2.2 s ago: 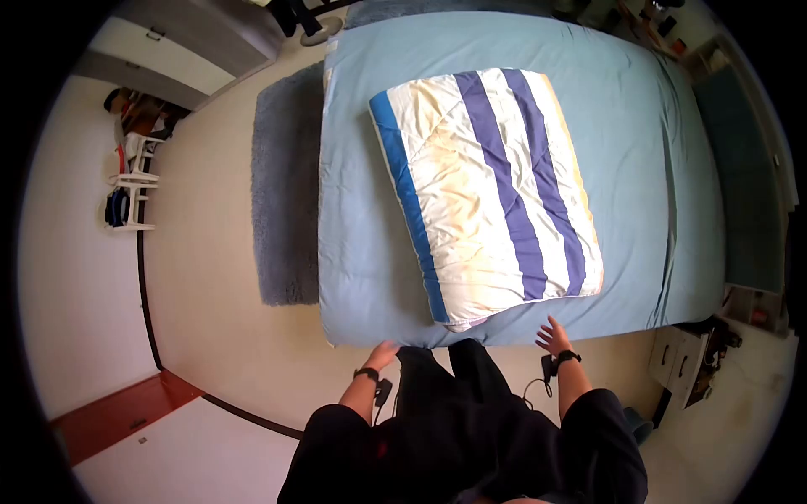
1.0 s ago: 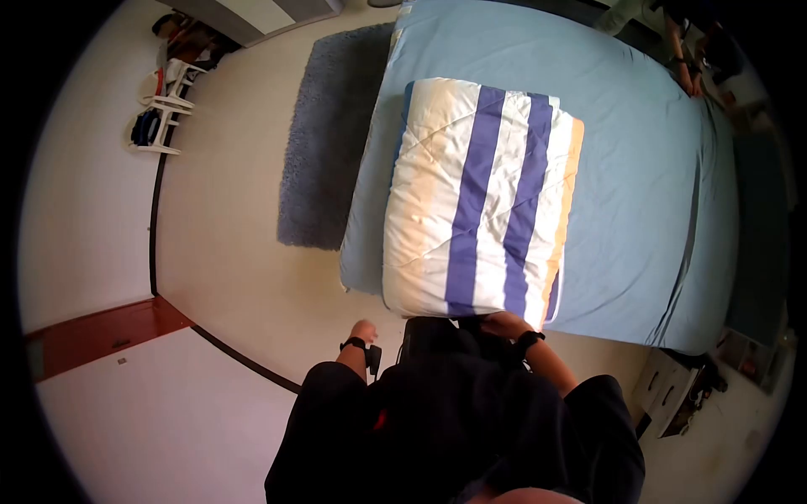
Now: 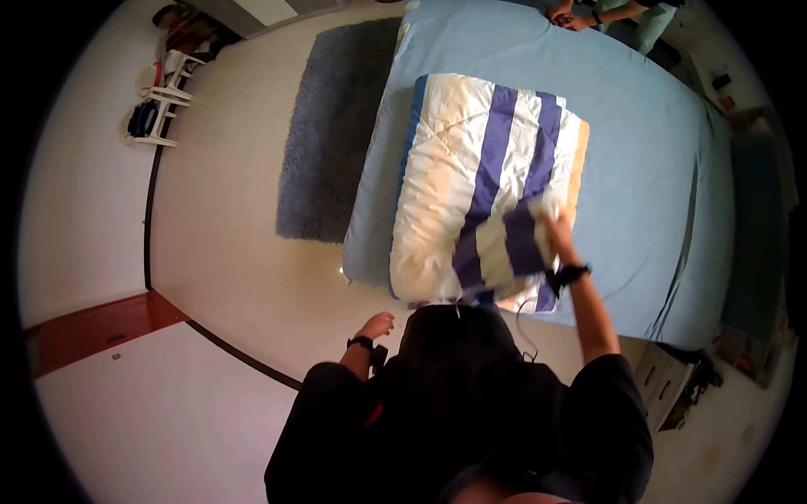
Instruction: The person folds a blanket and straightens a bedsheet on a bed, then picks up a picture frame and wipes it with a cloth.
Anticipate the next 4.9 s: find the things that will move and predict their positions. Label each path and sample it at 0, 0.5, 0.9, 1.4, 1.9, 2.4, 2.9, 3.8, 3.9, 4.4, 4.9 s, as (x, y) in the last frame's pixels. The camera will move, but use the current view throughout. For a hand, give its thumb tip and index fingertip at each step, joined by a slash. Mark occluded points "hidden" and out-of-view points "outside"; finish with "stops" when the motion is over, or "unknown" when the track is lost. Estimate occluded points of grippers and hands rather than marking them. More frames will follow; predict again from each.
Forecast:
striped blanket: (485, 195) (509, 192) (502, 193) (509, 195) (512, 196) (498, 210) (520, 214) (511, 201) (512, 195) (504, 195) (503, 190)
left hand: (391, 324)/(393, 319) (386, 313)/(388, 308) (409, 307)/(412, 304) (519, 313)/(522, 309) (474, 286)/(471, 282) (470, 280)/(471, 280) (424, 288)/(428, 290) (462, 294)/(464, 274) (437, 316)/(437, 288) (453, 233)/(439, 234) (434, 221)/(429, 226)
right hand: (540, 214)/(543, 207) (602, 281)/(602, 283) (547, 351)/(554, 350) (574, 267)/(565, 264) (599, 281)/(596, 285) (561, 285)/(551, 287) (625, 280)/(627, 271) (555, 342)/(556, 327) (554, 390)/(557, 387) (569, 279)/(576, 283) (550, 273)/(542, 267)

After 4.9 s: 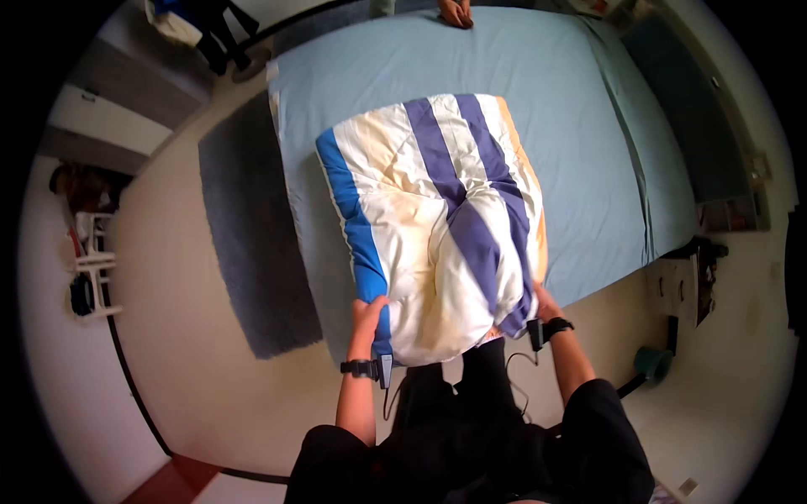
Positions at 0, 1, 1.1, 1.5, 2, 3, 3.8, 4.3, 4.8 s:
striped blanket: (435, 220) (467, 219) stops
light blue bedsheet: (549, 132) (549, 132) (549, 132) (549, 132) (549, 132) (676, 173) (646, 178) (656, 183) (657, 177)
left hand: (384, 298)/(382, 305) (499, 260)/(497, 261) (528, 263)/(524, 262) (583, 326)/(579, 327) (663, 267)/(657, 267) (695, 261)/(692, 259) (685, 239)/(680, 232) (661, 221)/(658, 219) (668, 220)/(667, 220)
right hand: (524, 276)/(513, 274) (557, 427)/(554, 421) (563, 427)/(559, 423) (610, 399)/(606, 395) (667, 345)/(663, 344) (693, 230)/(692, 235) (692, 232)/(689, 231) (688, 218)/(691, 211) (689, 217)/(690, 218)

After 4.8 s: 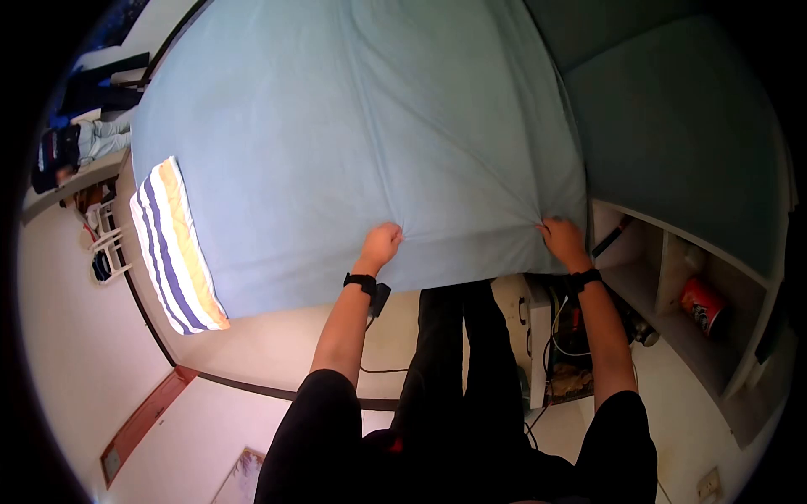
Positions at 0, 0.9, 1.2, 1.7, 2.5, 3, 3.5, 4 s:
light blue bedsheet: (334, 157) (310, 93) stops
brown cloth: (576, 380) (576, 380) (576, 380) (573, 374) (560, 403) (418, 491) (355, 459) (467, 464)
right hand: (540, 226)/(549, 229) (544, 333)/(554, 315) (533, 395)/(534, 386) (572, 393)/(586, 391) (574, 425)/(577, 419) outside outside outside

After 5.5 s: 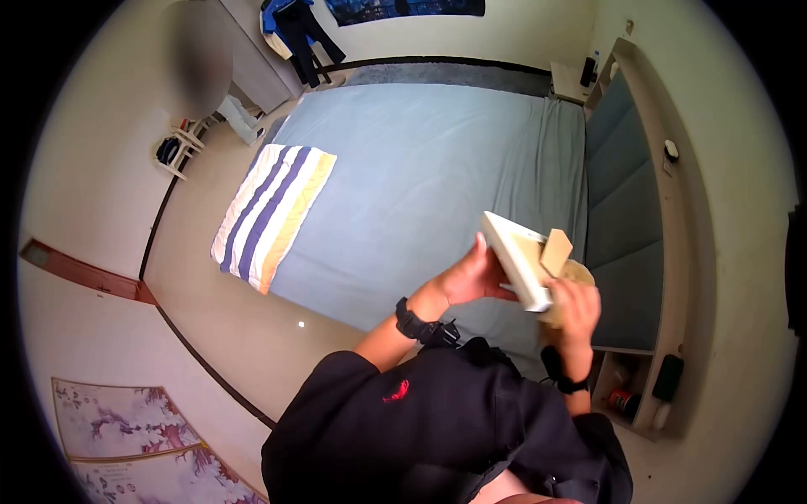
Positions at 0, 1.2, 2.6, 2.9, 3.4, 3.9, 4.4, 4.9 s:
brown cloth: (571, 280) (497, 251) (554, 254) (545, 213) (484, 292) (547, 275) (530, 265) (509, 267)
wooden picture frame: (523, 258) (497, 236) (481, 201) (494, 197) (489, 254) (509, 261) (489, 284) (495, 303)
left hand: (481, 232)/(530, 245) (468, 262)/(478, 246) (459, 236)/(460, 190) (492, 239)/(512, 239) (483, 264)/(490, 258) (492, 266)/(502, 267) (492, 292)/(494, 296) (496, 316)/(500, 320)
right hand: (551, 301)/(556, 279) (466, 275)/(470, 241) (589, 238)/(581, 219) (544, 215)/(545, 182) (502, 248)/(504, 261) (568, 262)/(554, 268) (496, 254)/(474, 244) (492, 278)/(484, 246)

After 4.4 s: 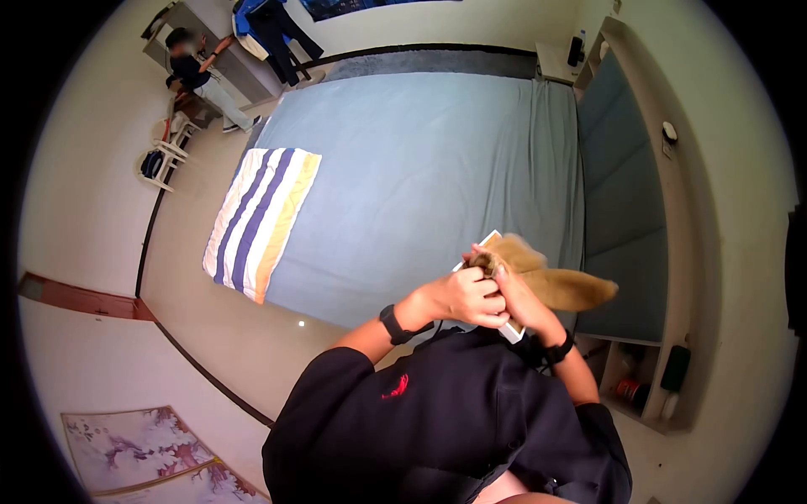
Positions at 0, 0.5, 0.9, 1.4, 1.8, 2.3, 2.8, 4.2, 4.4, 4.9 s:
brown cloth: (536, 275) (513, 276) (511, 283) (519, 279) (530, 273) (560, 283) (561, 313) (555, 238) (507, 238) (489, 272)
wooden picture frame: (490, 287) (498, 305) (505, 313) (518, 307) (518, 303) (523, 293) (521, 283) (493, 244) (496, 233) (481, 223)
left hand: (496, 304)/(499, 310) (501, 327)/(506, 333) (499, 324)/(512, 336) (508, 294)/(516, 289) (494, 303)/(512, 289) (493, 311)/(508, 292) (477, 316)/(489, 293) (473, 249)/(466, 248) (481, 251)/(475, 248) (454, 251)/(455, 245)
right hand: (499, 266)/(474, 254) (495, 288)/(485, 254) (502, 280)/(495, 272) (505, 283)/(498, 264) (532, 271)/(522, 245) (564, 263)/(560, 247) (571, 280)/(562, 273) (573, 240)/(576, 225) (489, 259)/(494, 237) (478, 307)/(469, 296)

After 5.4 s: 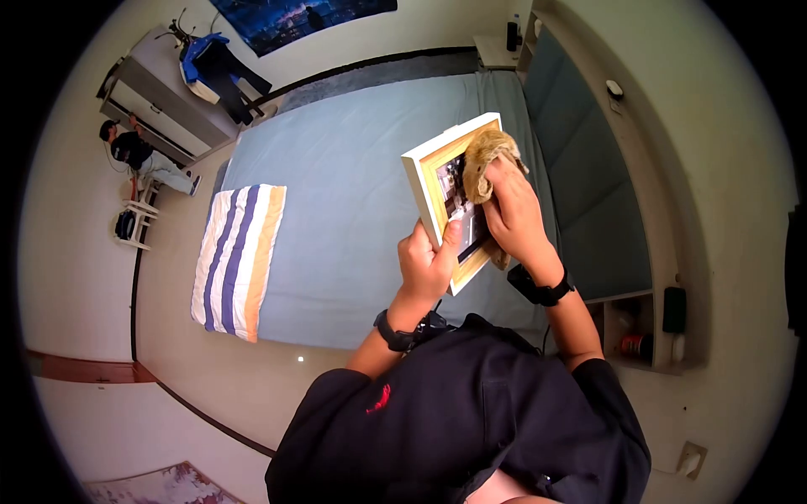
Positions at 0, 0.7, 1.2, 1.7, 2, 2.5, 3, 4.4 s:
brown cloth: (488, 164) (527, 238) (517, 232) (461, 243) (459, 249) (518, 198) (487, 161) (512, 210)
wooden picture frame: (459, 195) (424, 180) (434, 206) (394, 218) (401, 200) (415, 213) (434, 216) (455, 232)
left hand: (457, 223)/(449, 221) (404, 204)/(400, 195) (425, 218)/(405, 195) (432, 247)/(433, 228) (425, 250)/(419, 222) (401, 270)/(410, 230) (427, 254)/(433, 239) (416, 253)/(424, 227)
right hand: (486, 191)/(483, 169) (546, 214)/(545, 194) (492, 237)/(504, 216) (466, 256)/(452, 239) (462, 269)/(457, 241) (523, 191)/(526, 181) (486, 190)/(475, 153) (510, 220)/(491, 219)

